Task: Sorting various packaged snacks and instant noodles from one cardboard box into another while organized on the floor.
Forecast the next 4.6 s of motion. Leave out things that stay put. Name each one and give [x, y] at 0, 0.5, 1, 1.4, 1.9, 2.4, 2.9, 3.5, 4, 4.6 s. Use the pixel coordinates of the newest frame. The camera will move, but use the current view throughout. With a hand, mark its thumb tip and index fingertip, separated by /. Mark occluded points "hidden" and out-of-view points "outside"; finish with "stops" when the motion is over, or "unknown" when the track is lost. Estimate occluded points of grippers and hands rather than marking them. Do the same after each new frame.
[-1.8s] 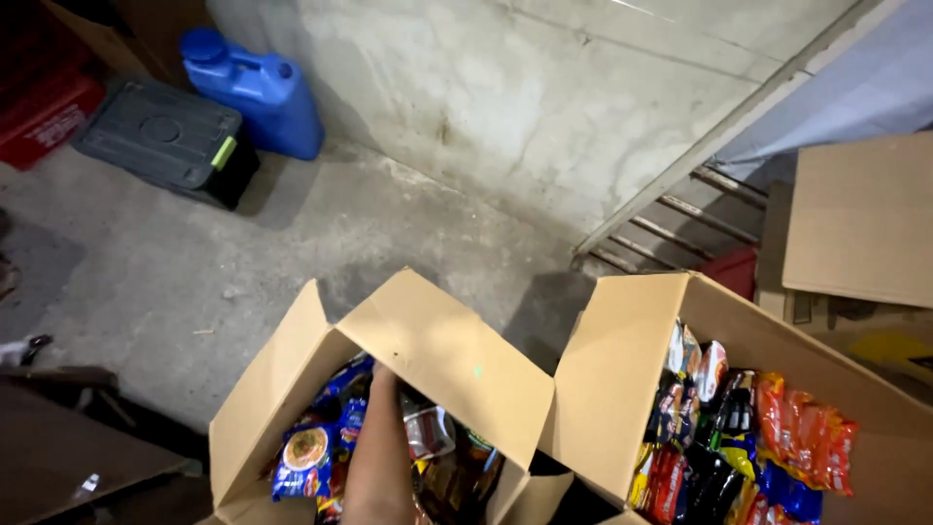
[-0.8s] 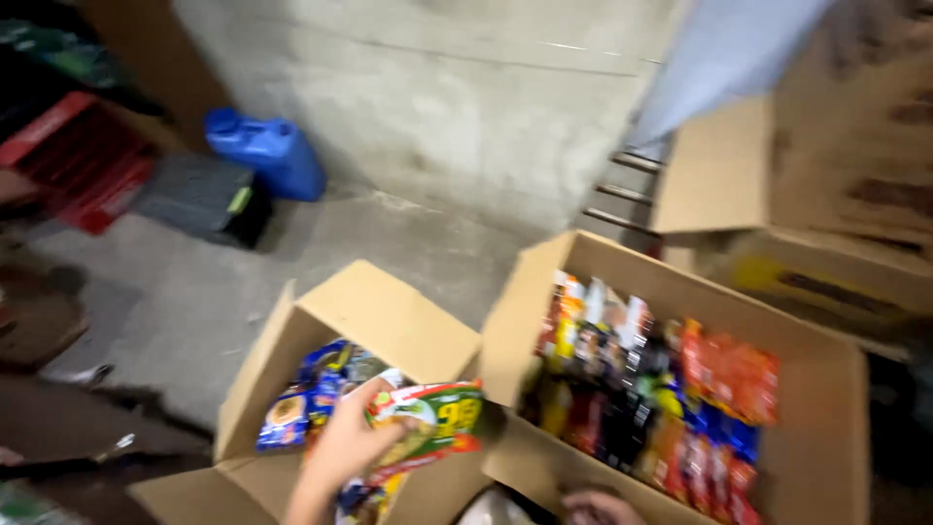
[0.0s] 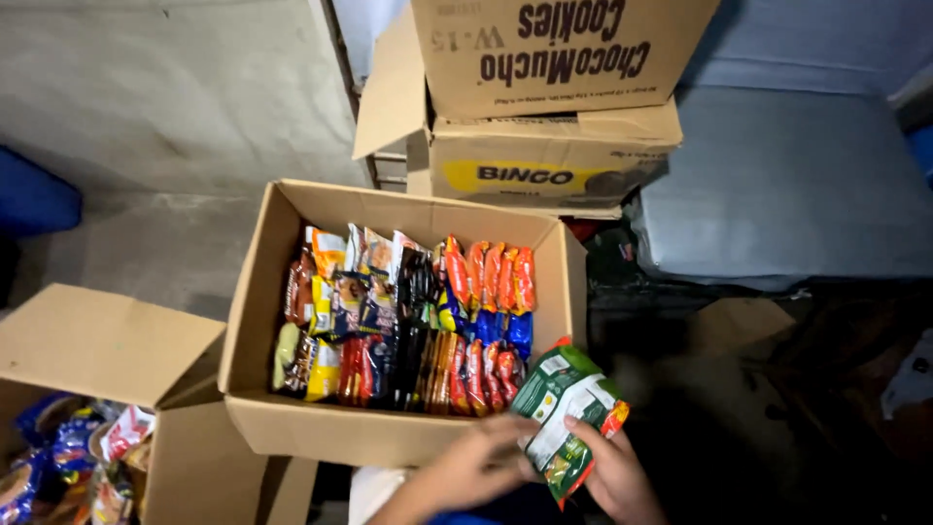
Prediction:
green noodle packet: [571, 416] [559, 349] [540, 357] [535, 356] [535, 378] [530, 363] [531, 365] stops
cardboard box with rows of packets: [405, 321] [405, 321] [405, 321] [405, 321] [424, 314] [422, 312] [421, 308] [419, 313] [405, 297] [413, 303]
left hand: [529, 481]/[539, 437] [516, 400]/[523, 387] [494, 413]/[517, 386] [503, 385]/[508, 375] [351, 381]/[334, 387] [354, 375]/[338, 382] [354, 372]/[336, 383] [350, 372]/[334, 388] [334, 364]/[321, 385] [344, 354]/[336, 368]
right hand: [572, 422]/[567, 399] [547, 345]/[558, 316] [529, 367]/[544, 340] [525, 370]/[543, 347] [508, 391]/[527, 341] [507, 384]/[521, 360] [508, 384]/[519, 353] [554, 344]/[573, 312] [548, 322]/[542, 304] [512, 322]/[518, 286]

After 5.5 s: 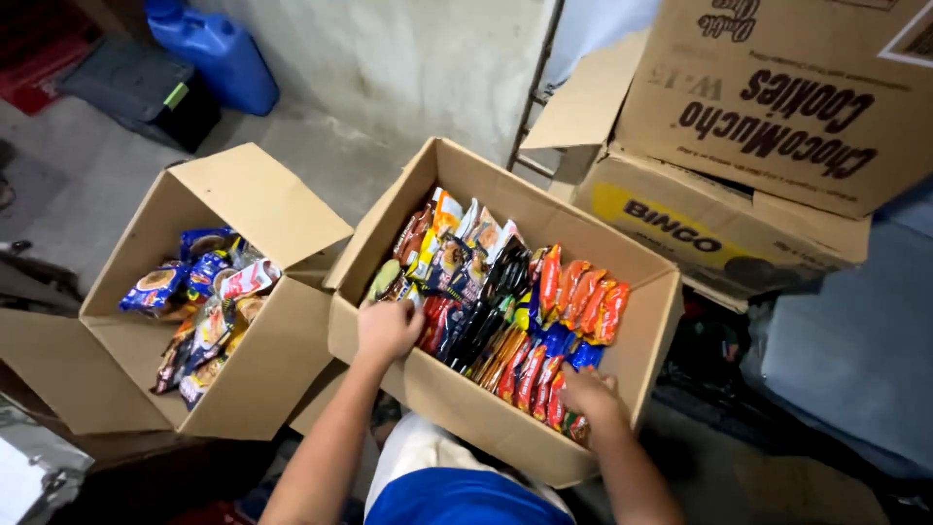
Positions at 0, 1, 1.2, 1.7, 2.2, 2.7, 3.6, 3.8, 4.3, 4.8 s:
cardboard box with rows of packets: [499, 309] [487, 330] stops
black noodle packet: hidden hidden hidden hidden [152, 392] [431, 415] [495, 331] [504, 317] stops
navy noodle packet with yellow-striped edge: hidden hidden hidden [203, 392] [170, 361] [380, 389] [426, 339] [425, 346] [421, 357] [421, 354]
left hand: [421, 313]/[407, 323] [175, 373]/[167, 373] [243, 379]/[200, 348] [209, 405]/[200, 397] [161, 365]/[168, 342] [373, 383]/[395, 365] [400, 370]/[420, 323] [397, 370]/[419, 324] [396, 375]/[416, 333] [394, 382]/[418, 334]
right hand: [557, 394]/[566, 363] [380, 385]/[385, 381] [343, 384]/[346, 377] [395, 388]/[403, 386] [385, 395]/[390, 394] [419, 423]/[424, 379] [501, 338]/[504, 319] [503, 346]/[511, 338] [512, 327]/[514, 337] [482, 331]/[506, 340]

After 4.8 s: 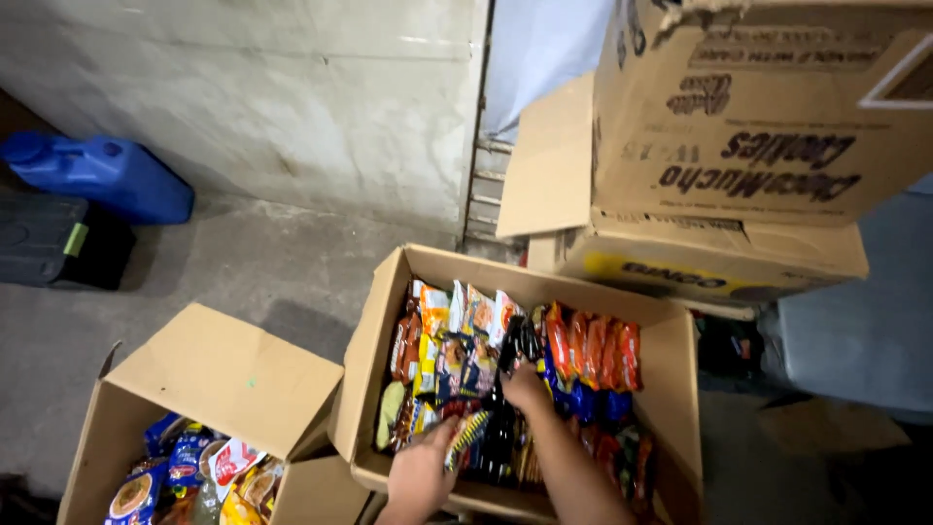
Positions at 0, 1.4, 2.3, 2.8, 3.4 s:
navy noodle packet with yellow-striped edge: [466, 437] [522, 355] [529, 353] [538, 370] [536, 380]
left hand: [448, 474]/[454, 417] [455, 457]/[439, 457] [451, 454]/[434, 454] [449, 460]/[431, 456] [356, 428]/[342, 421]
right hand: [500, 374]/[523, 373] [516, 362]/[534, 354] [518, 369]/[548, 357] [542, 374]/[550, 391] [662, 440]/[657, 424]

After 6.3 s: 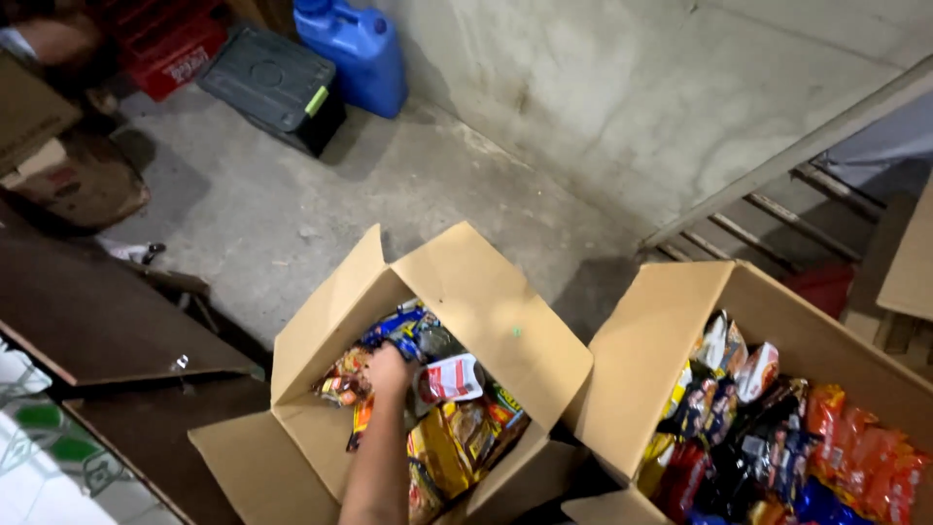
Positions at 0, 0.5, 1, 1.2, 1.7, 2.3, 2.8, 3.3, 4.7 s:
blue noodle packet: hidden hidden outside outside outside outside outside outside [772, 470]
blue noodle packet: [401, 341] [406, 332] [376, 336] [416, 395] outside outside outside outside outside
blue noodle packet: [397, 321] [405, 321] [360, 318] [417, 351] outside outside outside outside outside
left hand: [416, 361]/[391, 352] [407, 345]/[400, 334] [347, 334]/[323, 323] [381, 378]/[379, 361] outside outside outside outside outside

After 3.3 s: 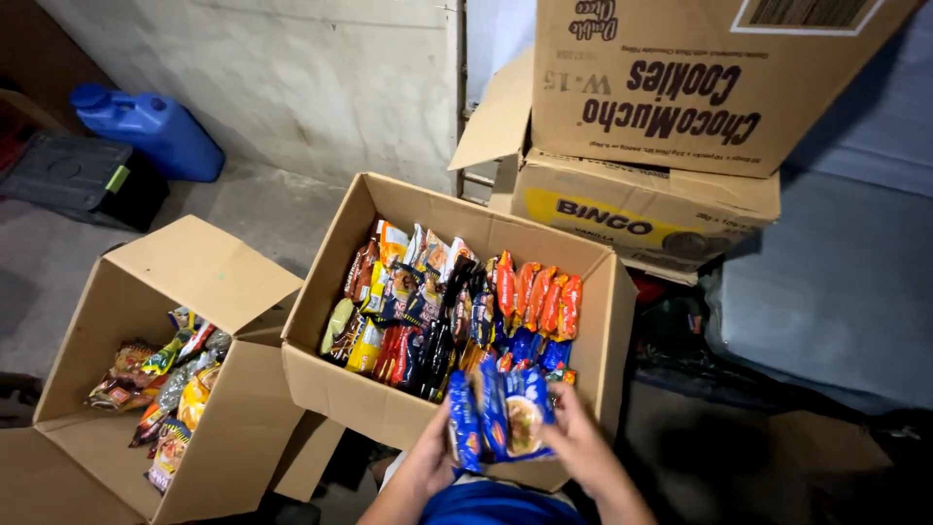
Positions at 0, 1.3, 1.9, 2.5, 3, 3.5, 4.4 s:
blue noodle packet: [525, 417] [491, 321] [478, 310] stops
blue noodle packet: [491, 413] [403, 436] [517, 367] [491, 313] [490, 319] [499, 315] [488, 321]
blue noodle packet: [462, 421] [385, 467] [451, 440] [382, 466] [380, 460] [389, 441] [544, 337]
left hand: [451, 396]/[490, 402] [368, 458]/[387, 443] [435, 407]/[455, 404] [371, 461]/[380, 444] [372, 461]/[379, 449] [380, 443]/[386, 431] [465, 413]/[462, 389]
right hand: [533, 426]/[540, 390] [486, 325]/[502, 316] [519, 357]/[520, 348] [482, 325]/[493, 307] [476, 309]/[485, 313] [484, 312]/[506, 300] [551, 333]/[555, 330]

